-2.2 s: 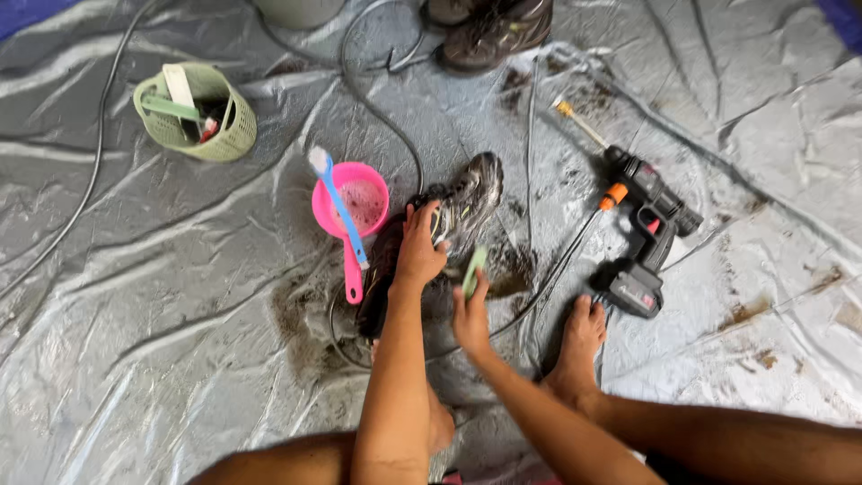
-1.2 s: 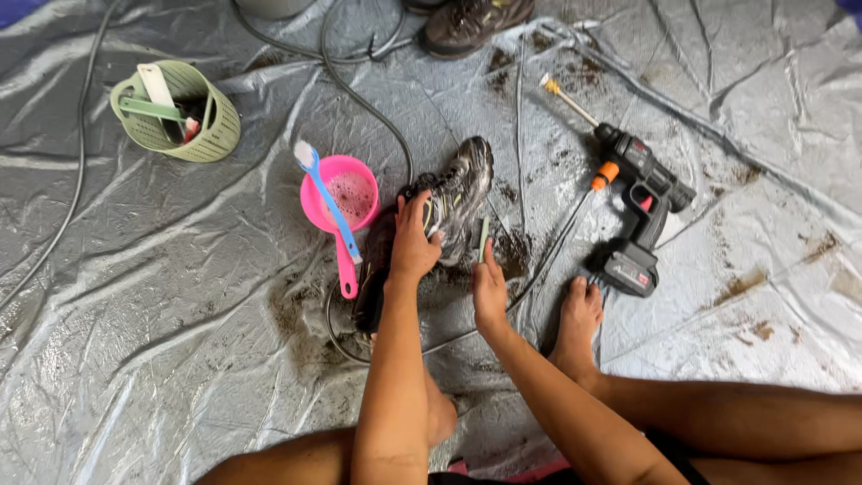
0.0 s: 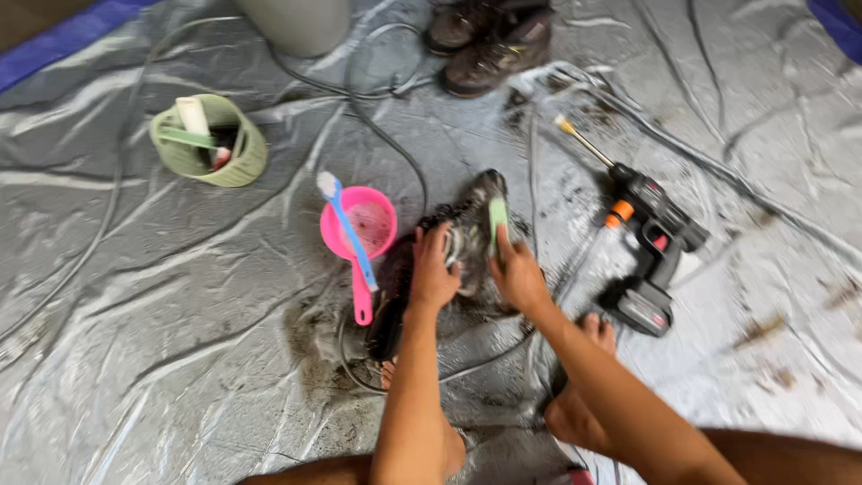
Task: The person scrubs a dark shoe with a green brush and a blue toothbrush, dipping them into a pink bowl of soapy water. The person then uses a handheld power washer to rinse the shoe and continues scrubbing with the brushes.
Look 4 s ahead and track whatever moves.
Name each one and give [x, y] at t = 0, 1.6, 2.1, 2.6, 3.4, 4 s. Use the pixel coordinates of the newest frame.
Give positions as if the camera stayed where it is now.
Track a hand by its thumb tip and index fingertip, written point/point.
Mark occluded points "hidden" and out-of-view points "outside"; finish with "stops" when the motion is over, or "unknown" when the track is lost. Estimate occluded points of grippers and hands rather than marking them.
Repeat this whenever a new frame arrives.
green scrub brush: [498, 224] [522, 202] [503, 214] [514, 208] [517, 209] [513, 215]
dark soapy shoe: [467, 229] [479, 229] [480, 232] stops
left hand: [456, 266]/[449, 222] [470, 270]/[489, 242] [463, 252]/[464, 243] [481, 253]/[476, 246] [485, 260]/[484, 249] [486, 262]/[483, 251]
right hand: [493, 254]/[500, 225] [520, 237]/[515, 207] [518, 249]/[509, 220] [522, 246]/[508, 216] [527, 245]/[509, 220] [519, 255]/[515, 221]

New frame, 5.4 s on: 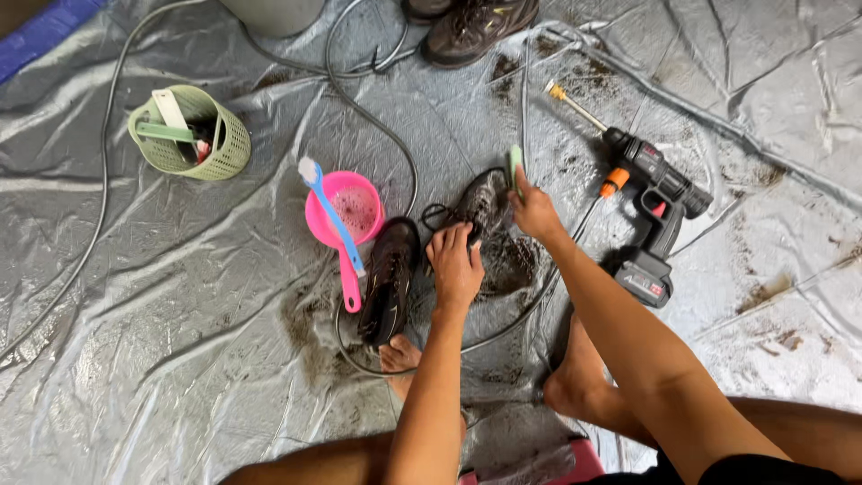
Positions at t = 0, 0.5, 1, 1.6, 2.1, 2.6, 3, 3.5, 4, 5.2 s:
green scrub brush: [516, 168] [523, 186] [532, 171] [504, 168] [516, 168] [506, 168] [478, 201] [488, 206] [495, 197] [533, 171]
dark soapy shoe: [475, 214] [477, 217] [480, 228] [476, 231] [478, 230] [476, 232] [478, 233] [479, 234] [480, 235] [484, 228]
left hand: [474, 244]/[470, 226] [471, 253]/[469, 221] [502, 273]/[477, 216] stops
right hand: [508, 198]/[514, 169] [524, 211]/[524, 187] [536, 193]/[536, 172] [513, 184]/[506, 172] [517, 193]/[511, 183] [509, 195]/[504, 191] [495, 206]/[497, 209] [508, 221]/[500, 220] [509, 218]/[504, 208] [537, 186]/[537, 178]

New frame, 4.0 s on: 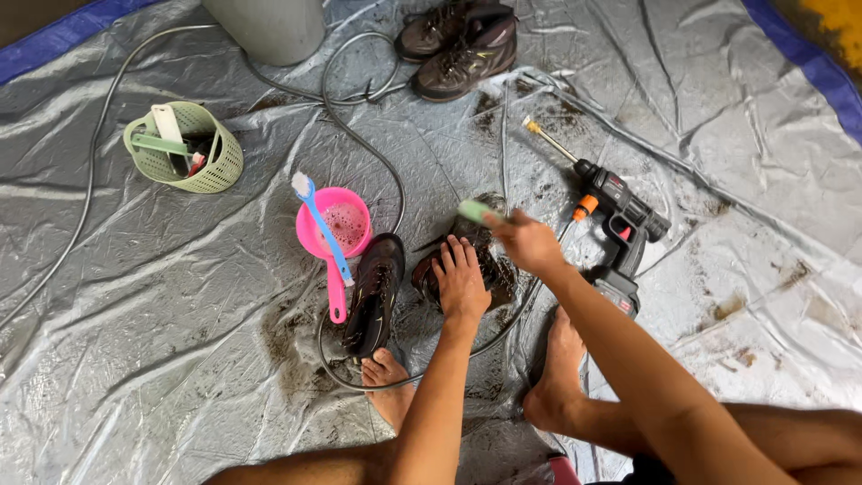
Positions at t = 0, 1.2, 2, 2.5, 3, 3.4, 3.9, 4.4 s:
green scrub brush: [480, 213] [514, 192] [476, 193] [466, 204] [485, 196] [452, 250] [442, 241] [489, 285]
left hand: [488, 289]/[464, 239] [487, 288]/[464, 238] [490, 288]/[464, 239] [489, 290]/[463, 239] [492, 302]/[447, 253] [486, 300]/[439, 262] [486, 300]/[439, 261] [476, 291]/[429, 254]
right hand: [492, 232]/[488, 223] [518, 206]/[518, 199] [476, 212]/[475, 197] [468, 221]/[468, 218] [487, 232]/[491, 236] [467, 264]/[475, 263] [460, 258]/[454, 220] [508, 301]/[491, 269]

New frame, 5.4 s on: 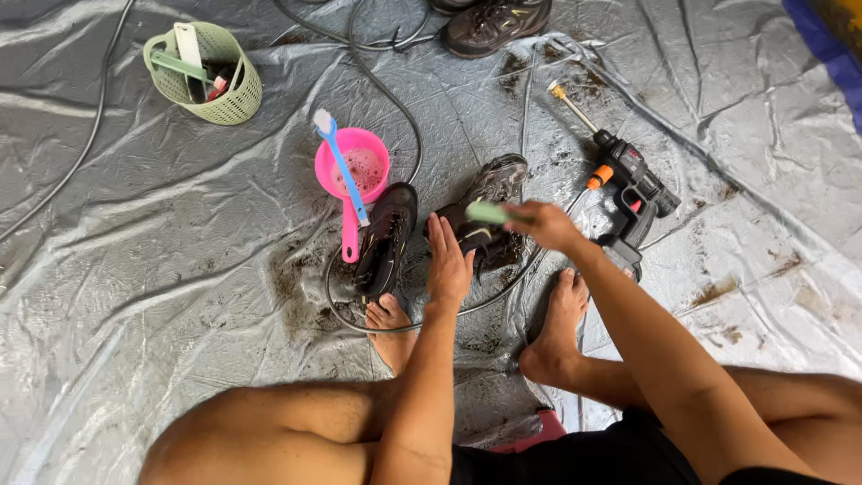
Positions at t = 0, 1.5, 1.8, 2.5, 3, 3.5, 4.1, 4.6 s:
green scrub brush: [494, 213] [488, 222] [491, 214] [487, 212] [490, 203] [454, 227] [457, 224] [505, 194]
left hand: [472, 252]/[442, 219] [459, 241]/[436, 214] [463, 240]/[438, 214] [469, 232]/[430, 212] [471, 238]/[435, 213] stops
right hand: [501, 230]/[496, 215] [496, 238]/[493, 220] [497, 229]/[497, 214] [501, 225]/[500, 208] [499, 221]/[497, 208] [469, 227]/[464, 210] [472, 229]/[466, 212] [512, 211]/[511, 192]

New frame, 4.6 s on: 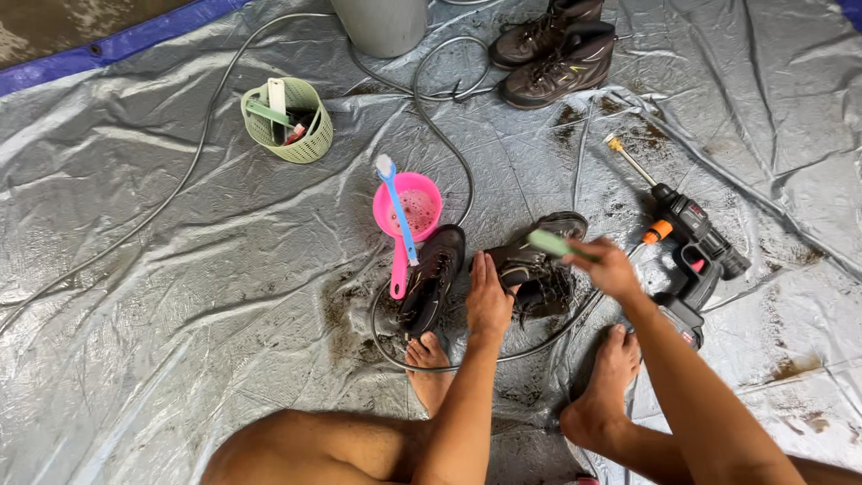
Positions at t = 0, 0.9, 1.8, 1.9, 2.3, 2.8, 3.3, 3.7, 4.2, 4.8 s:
green scrub brush: [556, 245] [576, 243] [561, 237] [542, 248] [573, 234] [526, 230] [422, 210] [416, 200] [421, 198] [484, 216]
dark soapy shoe: [532, 263] [530, 270] [525, 283] [521, 285] [518, 256] [512, 250] [527, 260] [530, 254] [528, 250] [523, 269]
left hand: [517, 286]/[486, 257] [514, 289]/[486, 257] [517, 320]/[496, 273] [519, 320]/[497, 273] [504, 286]/[478, 251] [519, 295]/[484, 258] [505, 285]/[483, 287] [495, 286]/[482, 279] [498, 282]/[485, 275] [504, 272]/[483, 278]
right hand: [562, 263]/[562, 243] [572, 260]/[575, 248] [571, 254]/[578, 249] [559, 258]/[569, 251] [589, 237]/[575, 254] [545, 241]/[547, 222] [432, 220]/[434, 210] [426, 217]/[427, 216] [432, 212]/[435, 218] [489, 234]/[495, 210]

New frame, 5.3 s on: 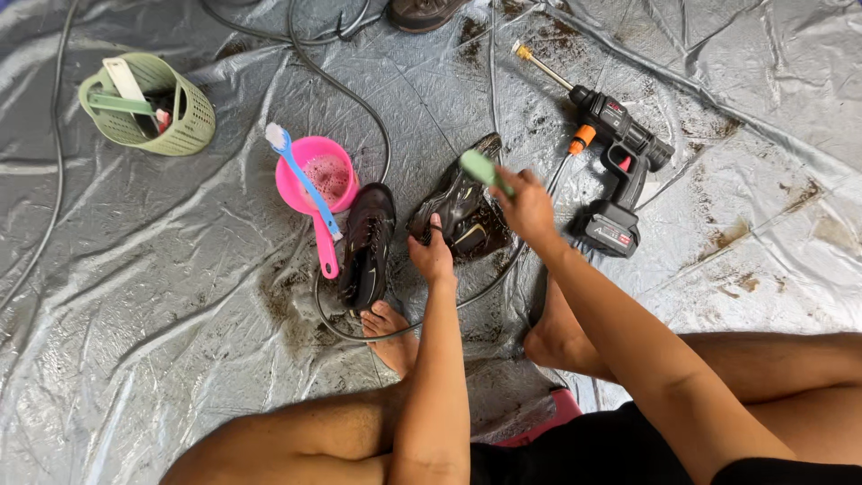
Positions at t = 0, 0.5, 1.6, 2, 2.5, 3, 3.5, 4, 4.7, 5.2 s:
green scrub brush: [485, 171] [489, 157] [451, 166] [465, 149] [469, 187] [474, 206] [459, 206] [442, 200] [447, 206] [421, 228]
dark soapy shoe: [462, 202] [458, 204] [444, 198] [444, 193] [448, 193] [449, 190] [451, 190] [451, 188] [459, 186] [428, 186]
left hand: [434, 220]/[420, 230] [430, 220]/[416, 229] [415, 202]/[417, 227] [412, 206]/[416, 229] [410, 208]/[412, 228] [413, 205]/[415, 225] [417, 205]/[427, 224] [412, 200]/[434, 220] [422, 188]/[428, 203] [383, 188]/[399, 202]
right hand: [485, 196]/[489, 180] [485, 186]/[485, 167] [470, 170]/[464, 146] [461, 180]/[462, 168] [476, 210]/[471, 192] [475, 228]/[475, 209] [468, 230]/[463, 210] [451, 226]/[456, 219] [463, 225]/[464, 211] [429, 237]/[423, 217]

